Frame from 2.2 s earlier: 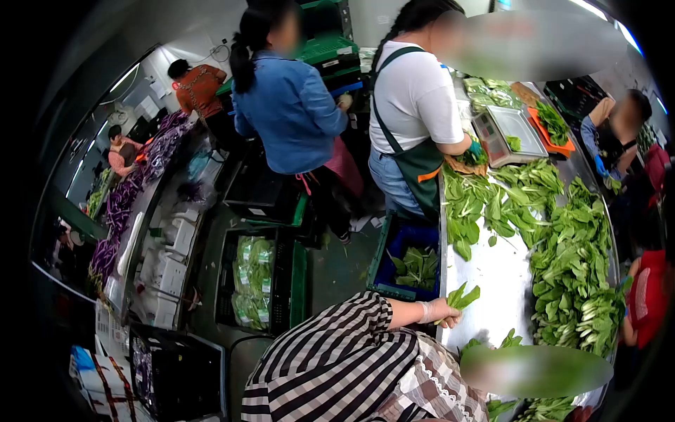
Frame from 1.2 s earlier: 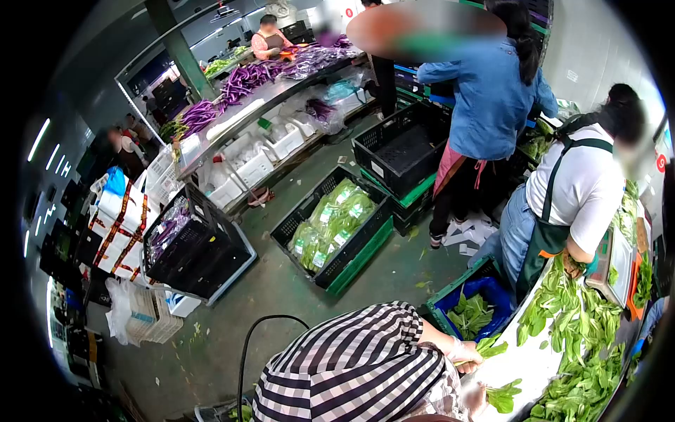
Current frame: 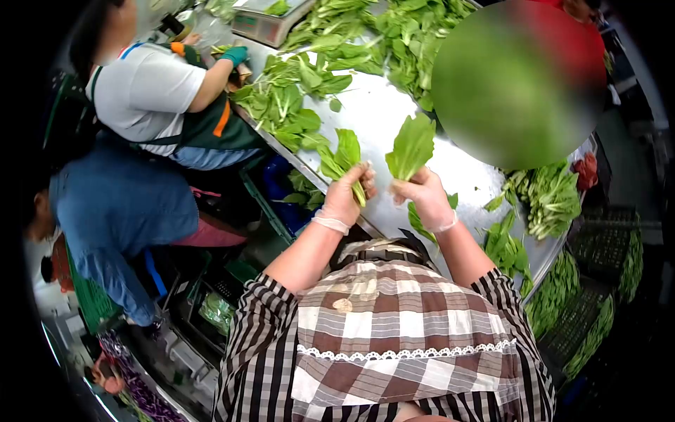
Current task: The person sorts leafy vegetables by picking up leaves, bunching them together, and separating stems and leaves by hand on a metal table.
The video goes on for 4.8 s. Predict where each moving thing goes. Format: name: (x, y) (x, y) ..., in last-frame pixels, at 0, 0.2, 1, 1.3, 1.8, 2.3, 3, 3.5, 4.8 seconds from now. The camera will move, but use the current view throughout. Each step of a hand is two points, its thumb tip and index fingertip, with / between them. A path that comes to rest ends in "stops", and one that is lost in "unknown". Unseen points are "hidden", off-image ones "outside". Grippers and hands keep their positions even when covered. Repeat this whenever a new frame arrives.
small bunch of bok choy: (344, 160) (351, 153) (366, 160) (381, 144) (411, 144) (462, 179) (462, 187) (447, 178) (435, 169)
bok choy sprig: (410, 148) (411, 141) (413, 173) (445, 174) (456, 168) (490, 225) (508, 242) (490, 209) (460, 184)
left hand: (361, 162)/(367, 164) (368, 156)/(375, 157) (381, 176)/(383, 169) (392, 160)/(400, 157) (417, 159)/(422, 155) (462, 193)/(463, 199) (471, 198)/(474, 202) (456, 189)/(458, 190) (443, 187)/(445, 181)
right hand: (396, 181)/(395, 175) (399, 179)/(399, 177) (396, 194)/(393, 197) (425, 188)/(408, 185) (430, 187)/(429, 185) (461, 225)/(459, 227) (483, 241)/(482, 238) (468, 223)/(465, 218) (451, 209)/(450, 198)

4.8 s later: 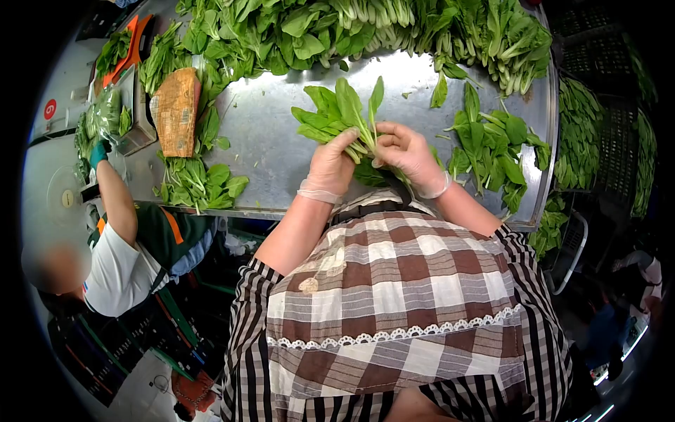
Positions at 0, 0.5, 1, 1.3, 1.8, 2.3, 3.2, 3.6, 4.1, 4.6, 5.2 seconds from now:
small bunch of bok choy: (331, 120) (334, 124) (297, 130) (280, 143) (334, 115) (287, 125) (260, 138) stops
loose outer leaves: (371, 172) (371, 172) (371, 172) (391, 152) (463, 153) hidden hidden hidden hidden hidden hidden
leafy bunch of bok choy: hidden hidden hidden hidden hidden hidden hidden outside (436, 77) (387, 90) (374, 104)
left hand: (352, 130)/(354, 118) (354, 137)/(357, 126) (319, 143)/(319, 139) (298, 150)/(303, 148) (353, 128)/(367, 121) (310, 140)/(311, 141) (278, 162)/(234, 152) (276, 156)/(244, 140) (368, 150)/(367, 134) (383, 145)/(376, 135) (371, 146)/(367, 139)
right hand: (378, 147)/(373, 130) (370, 145)/(370, 137) (419, 157)/(431, 146) (397, 173)/(386, 163) (384, 150)/(379, 138) (435, 117)/(442, 106) (428, 52)/(436, 42) outside (436, 116)/(436, 112) (388, 149)/(394, 137) (379, 155)/(384, 144)

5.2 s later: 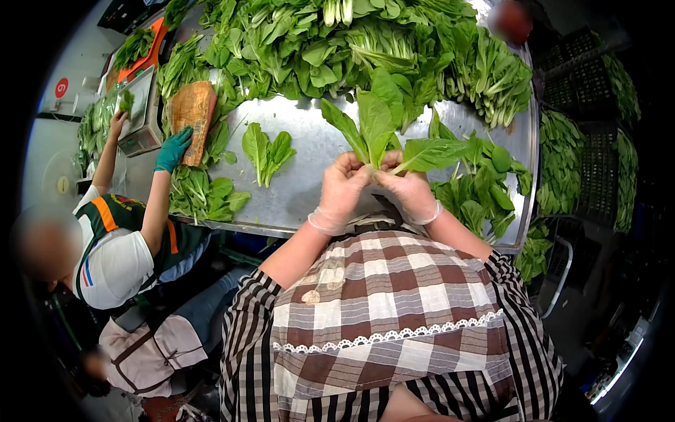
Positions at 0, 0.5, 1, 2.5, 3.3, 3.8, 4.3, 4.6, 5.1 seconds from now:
leafy bunch of bok choy: (374, 130) (369, 137) (357, 140) (331, 159) (342, 150) (338, 147) (345, 145) (352, 145) (344, 144)
bok choy sprig: hidden hidden hidden (418, 108) (394, 131) (390, 134) (388, 134) hidden hidden
left hand: (369, 166)/(366, 161) (371, 173)/(368, 162) (366, 172)/(363, 161) (371, 173)/(371, 163) (382, 173)/(385, 162) (379, 173)/(379, 164) (378, 172)/(375, 161) (381, 176)/(379, 165) (372, 171)/(374, 161)
right hand: (377, 174)/(381, 165) (374, 178)/(378, 173) (376, 172)/(375, 166) (407, 139)/(416, 135) (391, 177)/(390, 173) (386, 179)/(383, 174) (382, 177)/(383, 173) (380, 183)/(383, 178) (388, 176)/(385, 173)

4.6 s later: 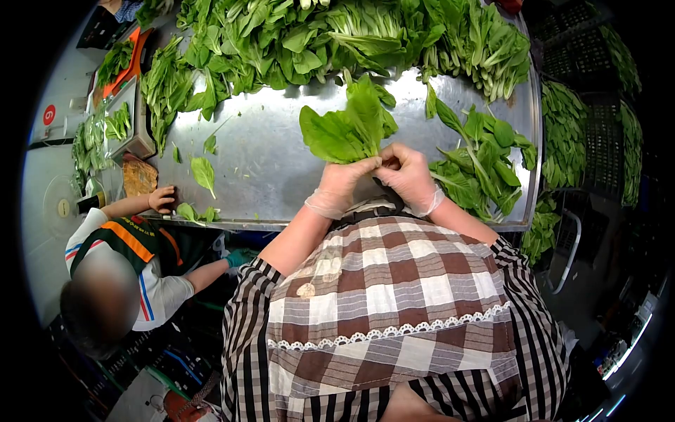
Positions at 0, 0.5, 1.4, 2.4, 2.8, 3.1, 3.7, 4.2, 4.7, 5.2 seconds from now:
leafy bunch of bok choy: (343, 130) (334, 130) (318, 135) (298, 157) (302, 152) (301, 143) (299, 146) (303, 147) (300, 150) (316, 139)
bok choy sprig: hidden hidden hidden (342, 96) (328, 122) hidden hidden hidden hidden hidden
bok choy sprig: (372, 105) (372, 105) (372, 105) (372, 105) (372, 105) (361, 92) (380, 125) (393, 144) (377, 105) (360, 112)
left hand: (376, 160)/(373, 148) (366, 155)/(367, 145) (354, 148)/(361, 144) (327, 156)/(329, 151) (333, 157)/(338, 149) (334, 159)/(332, 147) (334, 154)/(329, 150) (338, 159)/(334, 149) (336, 158)/(331, 151) (356, 155)/(356, 144)
right hand: (376, 167)/(379, 161) (383, 159)/(380, 156) (450, 147)/(439, 149) (332, 105)/(341, 96) (352, 147)/(340, 146) (357, 100)/(362, 84) (395, 127)/(397, 112) (429, 154)/(431, 141) (397, 153)/(392, 151) (369, 161)/(370, 158)

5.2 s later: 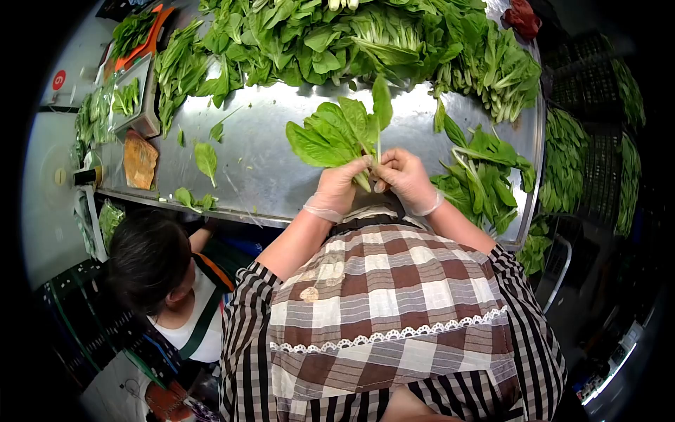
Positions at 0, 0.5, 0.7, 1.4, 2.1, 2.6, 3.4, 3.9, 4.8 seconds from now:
leafy bunch of bok choy: (328, 139) (335, 137) (335, 133) (312, 134) (295, 142) (317, 137) (331, 131) (327, 135) (315, 135)
bok choy sprig: hidden hidden hidden (380, 51) (384, 72) (369, 120) (365, 122) hidden hidden
left hand: (366, 159)/(366, 149) (370, 158)/(371, 150) (371, 157)/(372, 148) (342, 146)/(343, 143) (325, 142)/(328, 145) (356, 155)/(359, 150) (359, 157)/(361, 152) (357, 155)/(363, 148) (339, 145)/(346, 139)
right hand: (377, 167)/(378, 164) (376, 167)/(378, 167) (388, 164)/(388, 165) (365, 50)/(371, 46) (355, 75)/(351, 82) (364, 155)/(367, 161) (362, 166)/(364, 174) (416, 159)/(407, 159) (381, 137)/(378, 135)

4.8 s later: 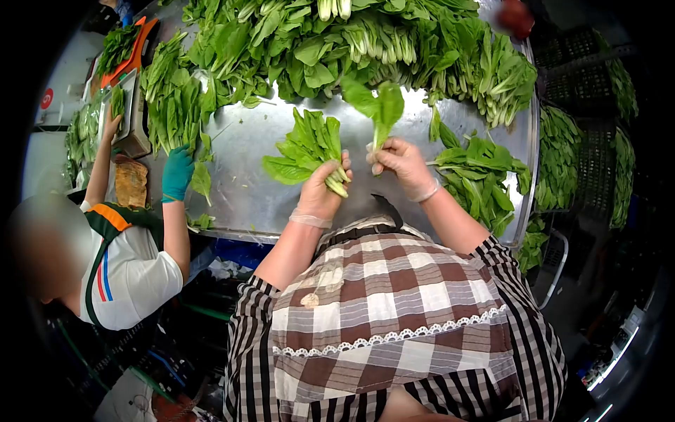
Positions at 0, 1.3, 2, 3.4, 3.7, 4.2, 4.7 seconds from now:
leafy bunch of bok choy: (309, 151) (306, 150) (312, 150) (302, 149) (261, 177) (264, 186) (263, 185)
bok choy sprig: (378, 109) (347, 131) (351, 129) hidden hidden hidden hidden
large bok choy head: hidden hidden hidden hidden hidden outside (366, 77)
left hand: (334, 160)/(341, 153) (346, 166)/(348, 159) (349, 171)/(348, 158) (334, 170)/(334, 161) (267, 201)/(247, 188) (277, 224)/(231, 199) (362, 152)/(356, 142)
right hand: (376, 151)/(373, 148) (363, 174)/(357, 169) (355, 176)/(360, 172) (349, 190)/(348, 179) (375, 134)/(375, 126) (340, 10)/(346, 19) (381, 150)/(378, 154)

